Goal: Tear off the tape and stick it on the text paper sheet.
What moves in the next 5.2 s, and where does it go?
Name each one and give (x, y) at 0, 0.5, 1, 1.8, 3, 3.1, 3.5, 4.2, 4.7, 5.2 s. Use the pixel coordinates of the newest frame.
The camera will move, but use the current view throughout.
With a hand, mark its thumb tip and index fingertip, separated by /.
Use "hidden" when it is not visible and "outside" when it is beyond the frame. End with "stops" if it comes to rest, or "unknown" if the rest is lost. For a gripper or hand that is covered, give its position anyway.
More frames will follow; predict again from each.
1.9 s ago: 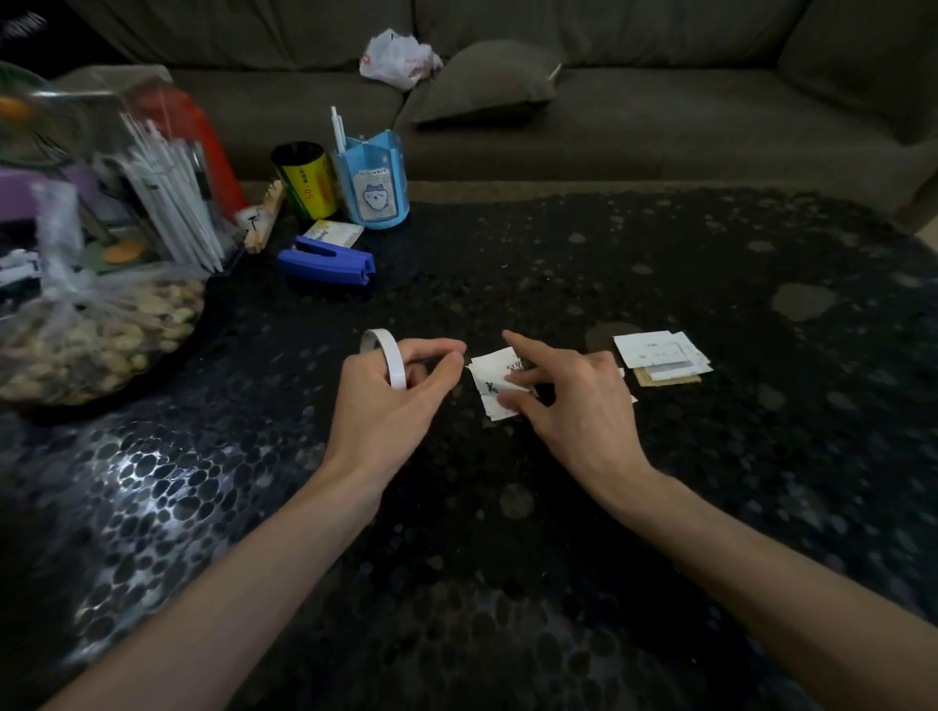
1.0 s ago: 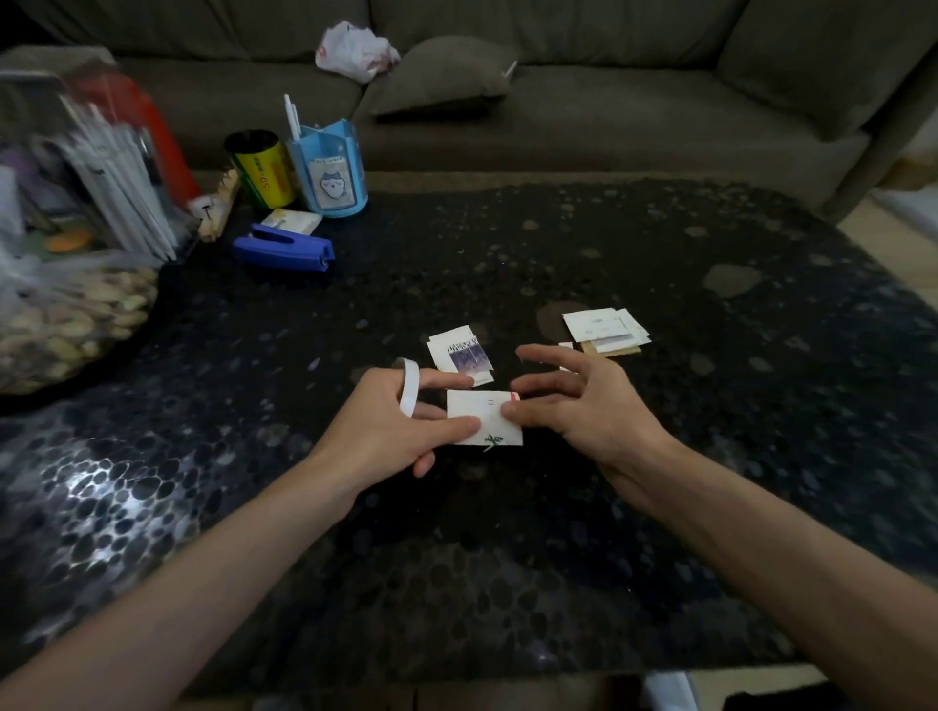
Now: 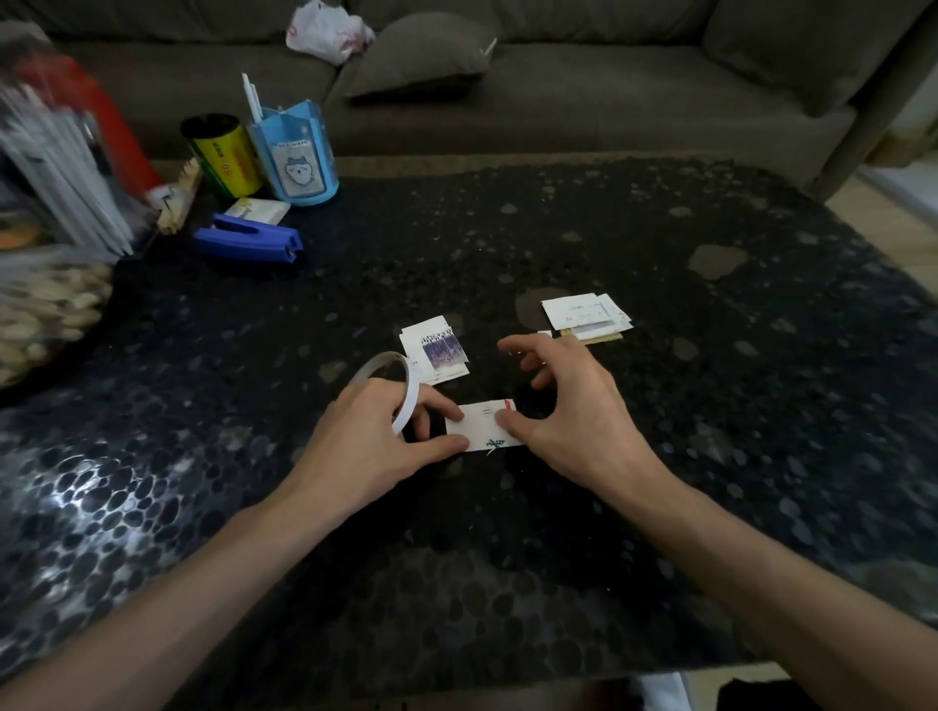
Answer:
white tape roll: (388, 390) (377, 364) (359, 359) (345, 356) (376, 369) (377, 370) (380, 371) (389, 393) (392, 397) (385, 392)
small piece of tape: hidden hidden (449, 354) (433, 357) (458, 368) (459, 369) (460, 372) (480, 416) (477, 424) (477, 424)
left hand: (468, 438)/(461, 413) (456, 379)/(464, 361) (442, 363)/(447, 355) (427, 363)/(430, 365) (439, 374)/(451, 371) (438, 375)/(450, 374) (442, 378)/(456, 374) (462, 439)/(462, 415) (466, 446)/(471, 414) (463, 446)/(460, 418)
right hand: (501, 405)/(499, 346) (486, 413)/(452, 372) (476, 417)/(445, 366) (460, 429)/(429, 365) (475, 371)/(460, 368) (475, 374)/(460, 372) (475, 370)/(467, 374) (492, 404)/(476, 417) (485, 411)/(473, 421) (499, 431)/(476, 425)

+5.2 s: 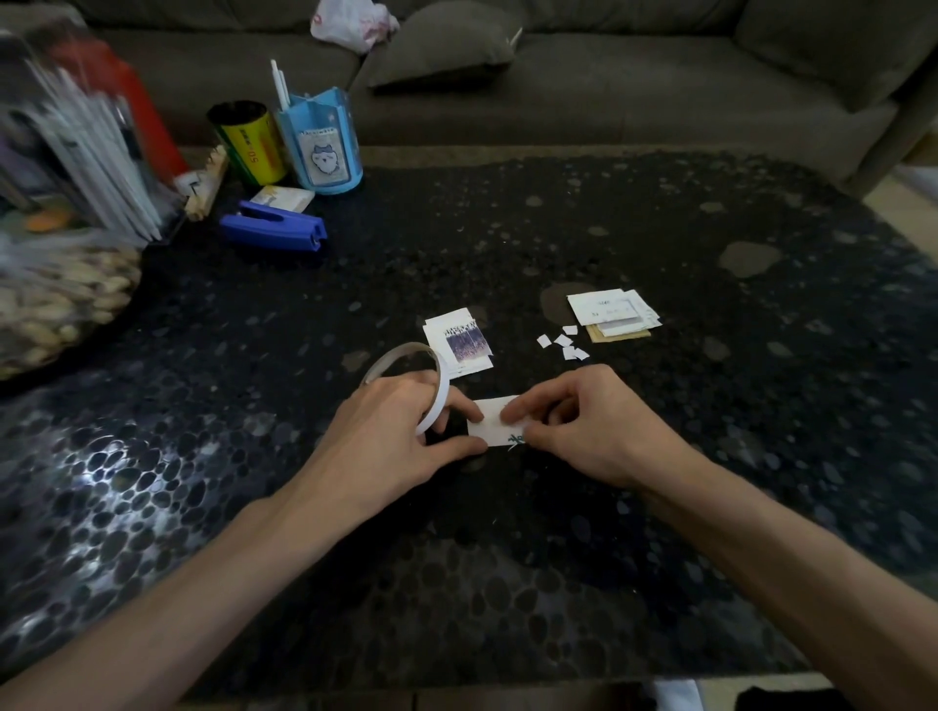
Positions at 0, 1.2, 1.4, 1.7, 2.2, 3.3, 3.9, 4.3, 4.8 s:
white tape roll: (410, 383) (422, 393) (424, 395) (431, 399) (430, 399) (412, 386) (394, 373) (359, 348) (332, 326)
paper slip with purple picture and text: (460, 340) (460, 340) (460, 340) (460, 340) (460, 340) (460, 340) (460, 340) (473, 345) (427, 349)
left hand: (487, 440)/(484, 412) (481, 430)/(500, 413) (484, 424)/(500, 414) (491, 421)/(474, 418) (493, 424)/(479, 424) (491, 432)/(492, 414) (478, 403)/(468, 395) (437, 361)/(436, 353) (407, 317)/(391, 299)
right hand: (523, 427)/(501, 419) (523, 419)/(496, 416) (527, 420)/(499, 416) (525, 415)/(502, 414) (514, 400)/(515, 397) (493, 404)/(524, 394) (485, 346)/(483, 332) (460, 353)/(473, 326) (443, 361)/(436, 322)

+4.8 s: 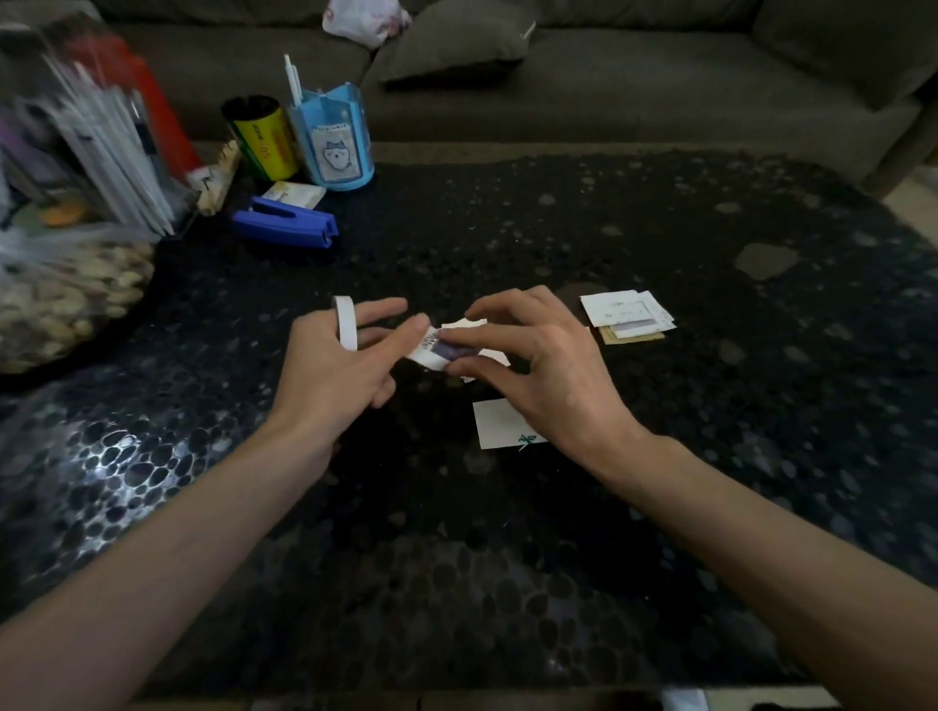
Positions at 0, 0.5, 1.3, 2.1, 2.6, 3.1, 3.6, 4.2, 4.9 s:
white tape roll: (344, 324) (388, 344) (401, 362) (405, 371) (405, 373) (414, 376) (404, 372) (415, 379) (416, 378)
paper slip with purple picture and text: (440, 349) (496, 373) (519, 411) (515, 417) stops
left hand: (420, 316)/(404, 298) (467, 362)/(456, 365) (480, 439)/(469, 388) (482, 438)/(474, 397) (468, 417)/(475, 399) (467, 416)/(485, 401) (469, 417)/(478, 387) (469, 415)/(488, 405) (476, 415)/(489, 404)
right hand: (456, 362)/(448, 322) (512, 349)/(512, 352) (523, 385)/(530, 387) (520, 394)/(527, 392) (517, 397)/(528, 395) (517, 398)/(529, 396) (517, 399)/(529, 396) (515, 399)/(526, 393) (508, 410)/(527, 370)

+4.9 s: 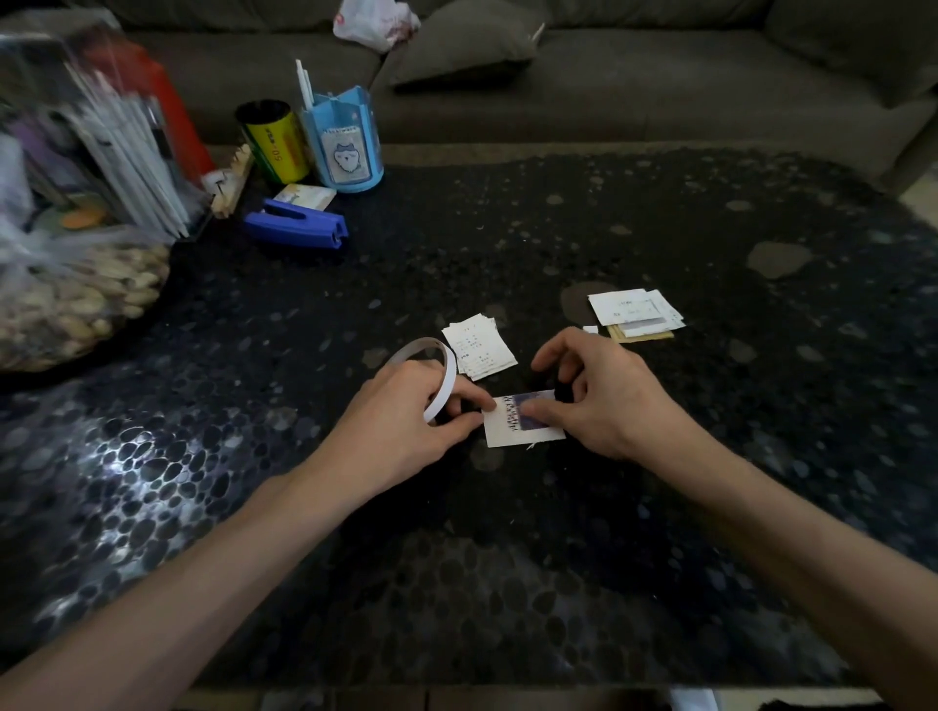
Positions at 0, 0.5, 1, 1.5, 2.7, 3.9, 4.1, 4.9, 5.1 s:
white tape roll: (424, 377) (423, 375) (406, 356) (409, 348) (403, 339) (409, 350) (406, 349) (408, 346) (433, 339)
paper slip with purple picture and text: (523, 418) (520, 419) (498, 364) (497, 369) (492, 358) (497, 362) (494, 358) (581, 298) (637, 289)
left hand: (483, 413)/(496, 402) (496, 424)/(493, 399) (478, 376)/(481, 385) (481, 365)/(490, 368) (477, 352)/(483, 352) (481, 352)/(493, 354) (481, 349)/(492, 347) (457, 362)/(468, 339) (474, 360)/(502, 362)
right hand: (516, 409)/(534, 368) (524, 427)/(536, 391) (511, 370)/(520, 334) (504, 366)/(492, 359) (505, 358)/(497, 353) (504, 359)/(498, 358) (503, 365)/(501, 366) (608, 307)/(604, 304) (658, 286)/(672, 275)

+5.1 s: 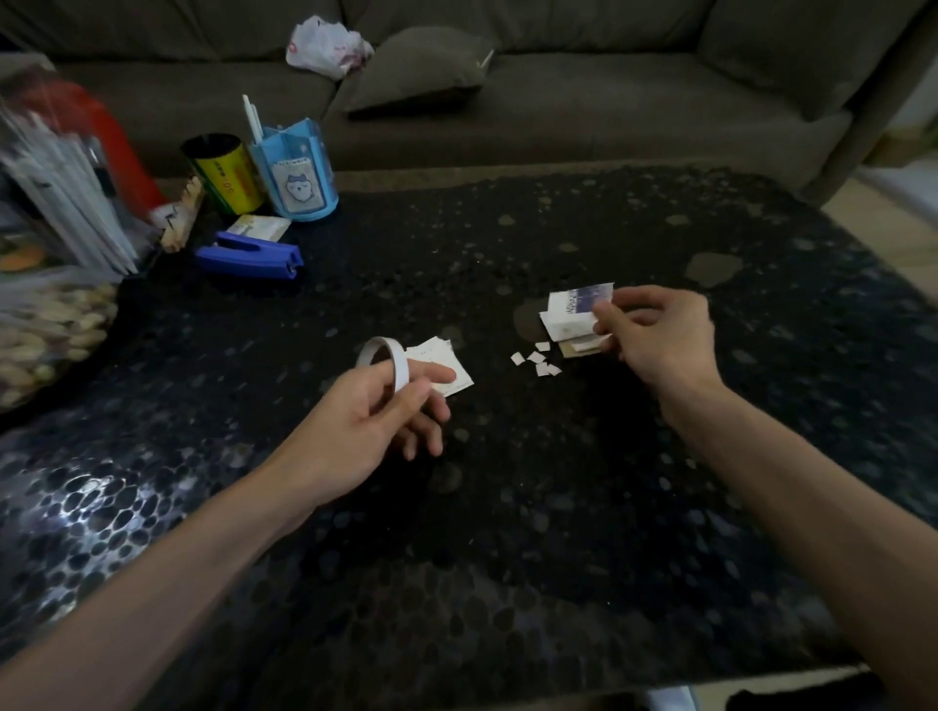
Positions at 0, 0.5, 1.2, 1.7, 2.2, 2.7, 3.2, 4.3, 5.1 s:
white tape roll: (384, 367) (405, 358) (411, 338) (428, 328) (429, 326) (422, 347) (429, 363) (331, 330) (319, 335)
small piece of tape: hidden hidden hidden hidden hidden hidden (432, 272) (428, 327) (407, 318)
left hand: (425, 385)/(454, 385) (446, 387)/(475, 401) (441, 378)/(454, 404) (433, 347)/(455, 372) (429, 344)/(457, 359) (426, 351)/(446, 372) (409, 330)/(448, 363) (420, 340)/(424, 325) (399, 333)/(404, 324)
right hand: (600, 302)/(614, 290) (430, 352)/(422, 315) (445, 356)/(449, 338) (444, 335)/(450, 328) (439, 339)/(461, 273) (438, 353)/(436, 343) (454, 338)/(441, 277) (450, 389)/(428, 340) (447, 389)/(413, 320)

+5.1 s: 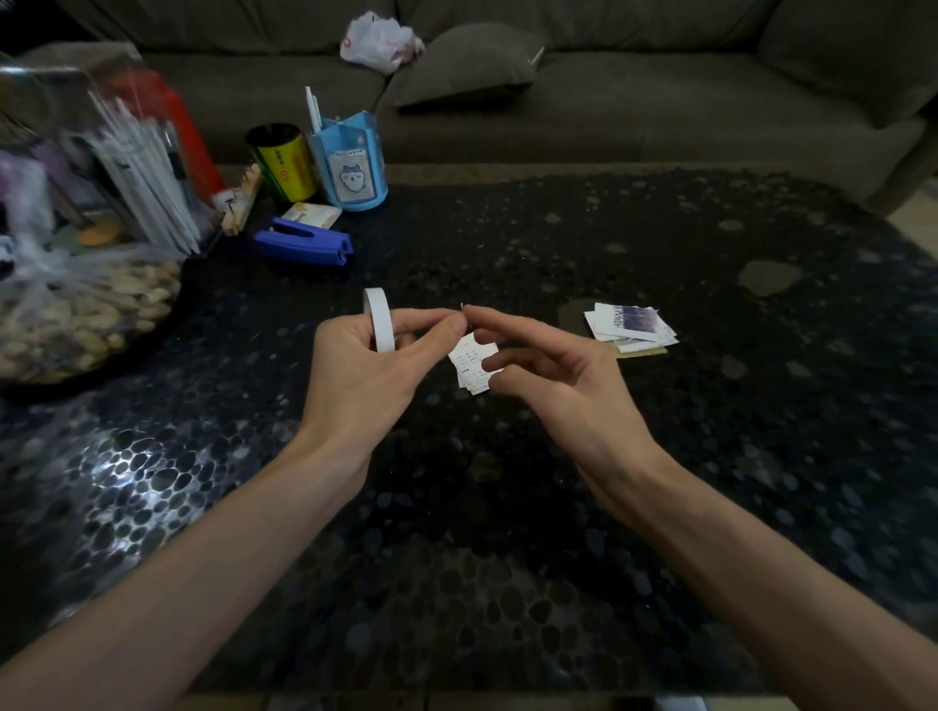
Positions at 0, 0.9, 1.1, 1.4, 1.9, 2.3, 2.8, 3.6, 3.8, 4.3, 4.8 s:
white tape roll: (378, 320) (382, 323) (377, 322) (374, 320) (384, 320) (385, 321) (390, 323) (394, 333) stops
small piece of tape: (463, 308) (464, 311) (462, 314) (480, 330) (487, 337) (496, 338) (497, 337) (477, 326) stops
left hand: (454, 322)/(459, 314) (455, 327)/(460, 321) (460, 326)/(459, 317) (473, 333)/(463, 323) (474, 334)/(469, 323) (475, 333)/(471, 323) (476, 337)/(475, 329) stops
right hand: (497, 381)/(469, 310) (501, 379)/(473, 315) (498, 380)/(471, 319) (492, 349)/(485, 332) (496, 353)/(492, 349) (507, 351)/(502, 339) (503, 349)/(503, 338) (496, 361)/(483, 331) stops

